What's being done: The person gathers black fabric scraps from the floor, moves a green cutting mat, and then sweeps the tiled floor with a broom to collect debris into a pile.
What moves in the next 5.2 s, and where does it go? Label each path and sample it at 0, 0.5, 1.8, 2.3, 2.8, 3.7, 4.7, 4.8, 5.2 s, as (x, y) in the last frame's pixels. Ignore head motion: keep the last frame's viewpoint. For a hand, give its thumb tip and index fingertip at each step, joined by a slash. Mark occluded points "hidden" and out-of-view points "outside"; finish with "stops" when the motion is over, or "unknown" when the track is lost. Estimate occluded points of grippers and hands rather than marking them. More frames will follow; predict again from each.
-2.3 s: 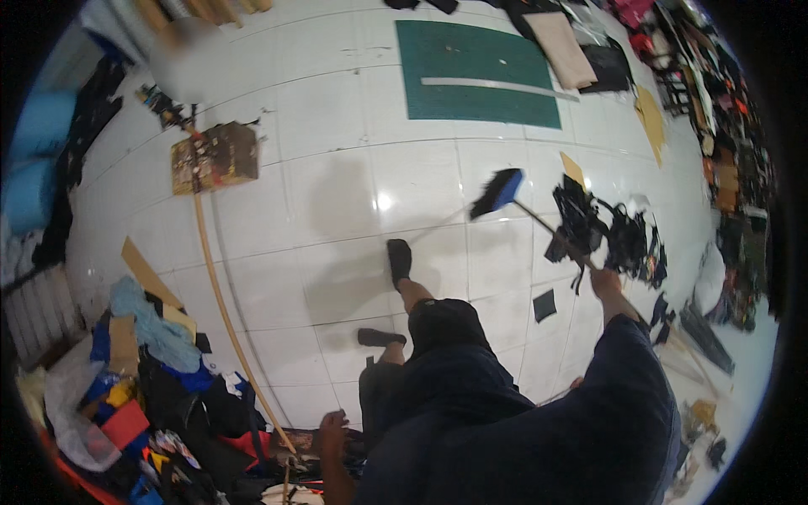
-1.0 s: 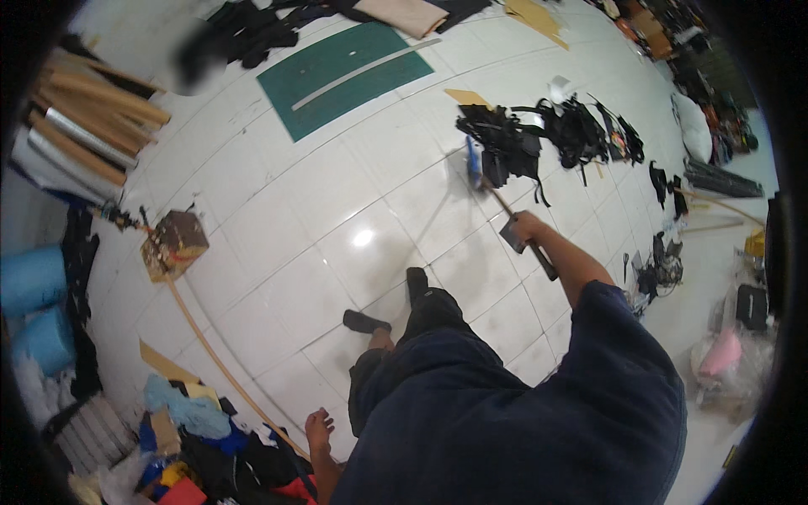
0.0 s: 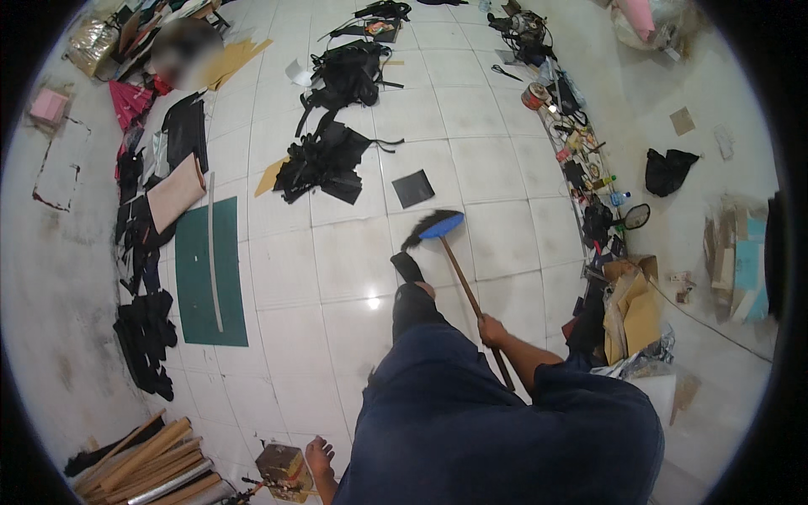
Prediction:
broom with blue head and wooden handle: (460, 274) (390, 131) (314, 126) (315, 105) (361, 247) (405, 99) (438, 53) (432, 50) (348, 81)
pile of black fabric scraps: (331, 139) (331, 139) (350, 87) (351, 62) stops
dark square fabric piece: (413, 189) (355, 102) hidden hidden hidden hidden hidden hidden hidden
small tan paper piece: (269, 177) (269, 177) (296, 161) (274, 87) stops
left hand: (317, 438)/(321, 440) (307, 395)/(311, 399) (205, 319)/(209, 327) (213, 285)/(217, 293) (187, 281)/(189, 289) (255, 300)/(257, 310) (300, 212)/(301, 224) (300, 199)/(303, 211) (378, 255)/(384, 268)
right hand: (479, 319)/(481, 322) (409, 160)/(412, 168) (306, 151)/(309, 154) (327, 123)/(329, 132) (357, 329)/(367, 328) (416, 128)/(420, 132) (453, 73)/(456, 81) (449, 69)/(452, 77) (404, 73)/(404, 80)

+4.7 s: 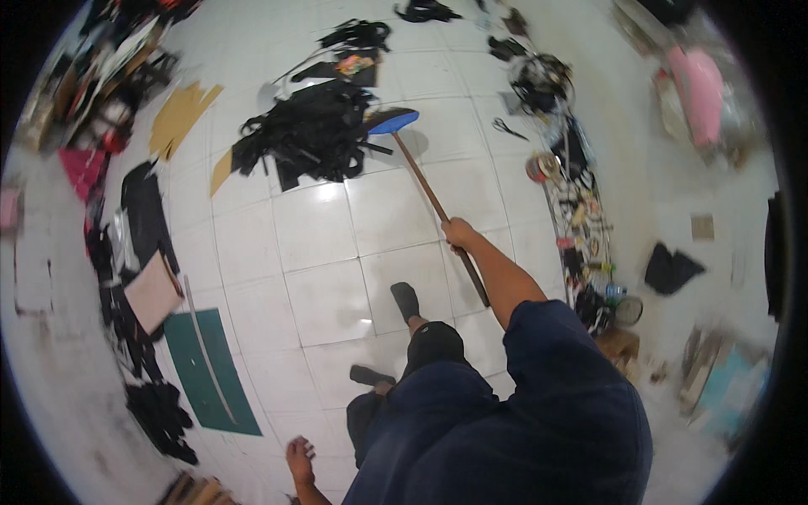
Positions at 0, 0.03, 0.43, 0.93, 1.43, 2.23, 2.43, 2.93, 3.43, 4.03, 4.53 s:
broom with blue head and wooden handle: (423, 183) (415, 182) (307, 287) (288, 426) (274, 205) (256, 442) (247, 420) (201, 275) (201, 384) (198, 177) (138, 248)
left hand: (301, 443)/(304, 443) (299, 439)/(303, 438) (372, 455)/(378, 457) (349, 468)/(354, 466) (350, 446)/(359, 443) (330, 455)/(340, 452) (324, 482)/(334, 479) (283, 465)/(292, 462) (257, 456)/(268, 456) (217, 403)/(227, 406) (158, 334)/(163, 337)
right hand: (443, 224)/(446, 232) (439, 223)/(441, 231) (381, 299)/(381, 293) (304, 416)/(312, 412) (301, 201)/(302, 198) (265, 432)/(271, 427) (259, 409)/(260, 407) (221, 279)/(224, 271) (213, 376)/(214, 372) (214, 183)/(217, 171) (151, 251)/(156, 249)

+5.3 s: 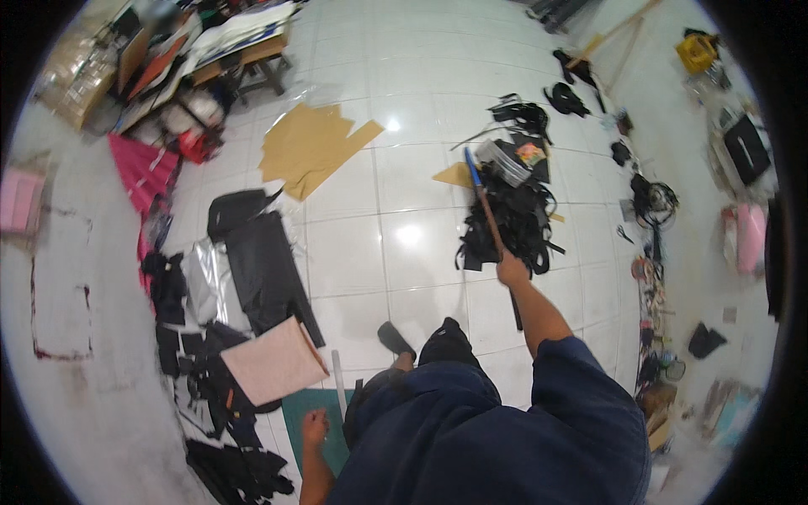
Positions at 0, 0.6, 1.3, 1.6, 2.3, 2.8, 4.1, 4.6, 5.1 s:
broom with blue head and wooden handle: (490, 221) (485, 319) (541, 179) (551, 142) (557, 257) (480, 306) (554, 230) (518, 331) (584, 228)
pile of black fabric scraps: (511, 215) (517, 214) (559, 131) (567, 89) (538, 88) stops
curled silvery plastic strip: (502, 162) (522, 153) (489, 114) (453, 64) stops
orange snack wrapper: (530, 155) (530, 155) (548, 109) (549, 72) (546, 65) stops
left hand: (323, 410)/(325, 415) (306, 312)/(305, 316) (385, 323)/(381, 328) (442, 316)/(430, 322) (431, 358)/(426, 364) (442, 401)/(441, 404) (510, 393)/(507, 393) (494, 425)/(490, 426) (527, 434)/(522, 435)
right hand: (503, 262)/(507, 252) (473, 395)/(472, 387) (533, 202)/(534, 203) (547, 155)/(542, 163) (589, 298)/(581, 297) (513, 314)/(509, 311) (592, 253)/(579, 244) (555, 335)/(544, 333) (604, 250)/(597, 238)

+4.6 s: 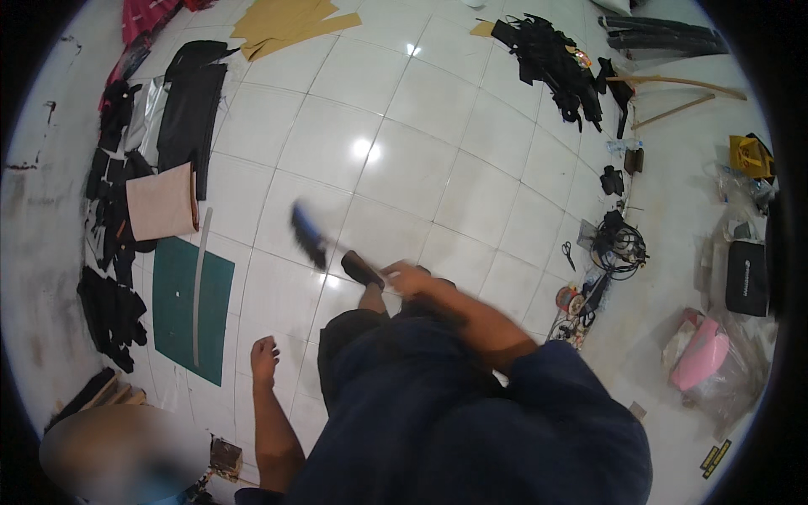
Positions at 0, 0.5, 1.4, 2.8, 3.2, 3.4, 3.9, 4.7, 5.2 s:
broom with blue head and wooden handle: (350, 254) (489, 181) (530, 191) (510, 335) (515, 308) (541, 272) (506, 327) (567, 226) (568, 227)
left hand: (272, 339)/(273, 340) (311, 378)/(311, 377) (401, 437)/(398, 436) (379, 429)/(377, 427) (373, 416)/(369, 414) (374, 414)/(369, 412) (375, 393)/(370, 394) (451, 258)/(439, 259) (464, 188)/(450, 191)
right hand: (391, 285)/(383, 276) (505, 223)/(505, 205) (538, 214)/(537, 212) (535, 364)/(533, 353) (534, 330)/(534, 325) (539, 298)/(542, 291) (500, 418)/(501, 413) (562, 281)/(559, 279) (558, 270)/(562, 264)

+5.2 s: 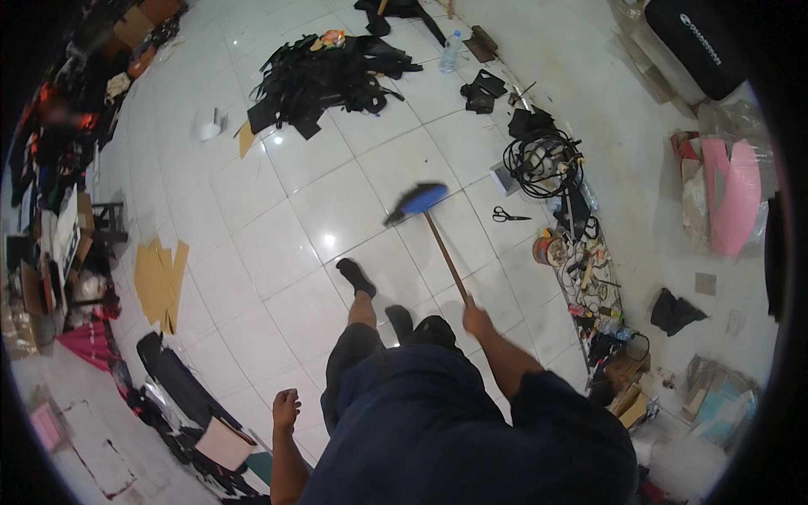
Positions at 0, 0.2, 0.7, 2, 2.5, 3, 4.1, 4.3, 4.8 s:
broom with blue head and wooden handle: (446, 254) (403, 175) (490, 259) (344, 91) (368, 110) (345, 272) (261, 323) (274, 389) (208, 216)
pile of black fabric scraps: (326, 78) (326, 78) (326, 78) (326, 70) (311, 72) stops
left hand: (294, 392)/(295, 393) (263, 352)/(264, 355) (256, 317)/(257, 323) (324, 324)/(327, 331) (418, 355)/(423, 360) (405, 382)/(411, 383) (413, 369)/(423, 367) (383, 386)/(394, 383) (332, 427)/(340, 423)
right hand: (467, 309)/(472, 294) (429, 215)/(429, 201) (504, 319)/(511, 309) (356, 104)/(357, 110) (411, 129)/(414, 127) (401, 256)/(393, 255) (274, 278)/(273, 283) (279, 351)/(282, 350) (223, 211)/(226, 210)

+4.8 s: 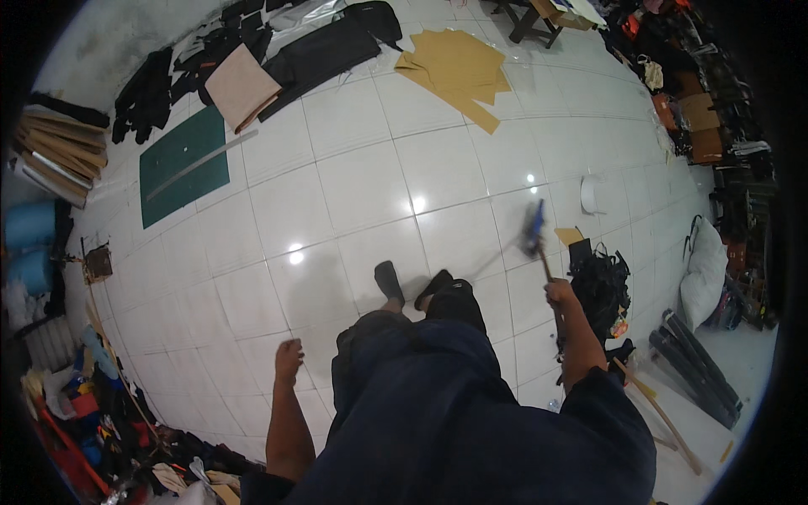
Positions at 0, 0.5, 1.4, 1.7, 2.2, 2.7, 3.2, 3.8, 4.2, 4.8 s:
broom with blue head and wooden handle: (545, 264) (410, 149) (443, 102) (390, 81) (553, 220) (435, 179) (584, 271) (572, 145) (624, 248) (597, 146)
left hand: (299, 343)/(299, 342) (305, 286)/(303, 291) (347, 223)/(342, 230) (318, 200)/(313, 205) (280, 199)/(278, 206) (296, 172)/(291, 178) (351, 172)/(343, 178) (454, 147)/(443, 151) (508, 95)/(499, 99) (526, 117)/(513, 120)
right hand: (544, 290)/(542, 289) (444, 185)/(438, 182) (476, 139)/(471, 146) (398, 102)/(401, 110) (544, 240)/(543, 240) (446, 220)/(443, 215) (570, 288)/(573, 288) (574, 178)/(568, 178) (619, 264)/(616, 266) (599, 173)/(595, 173)

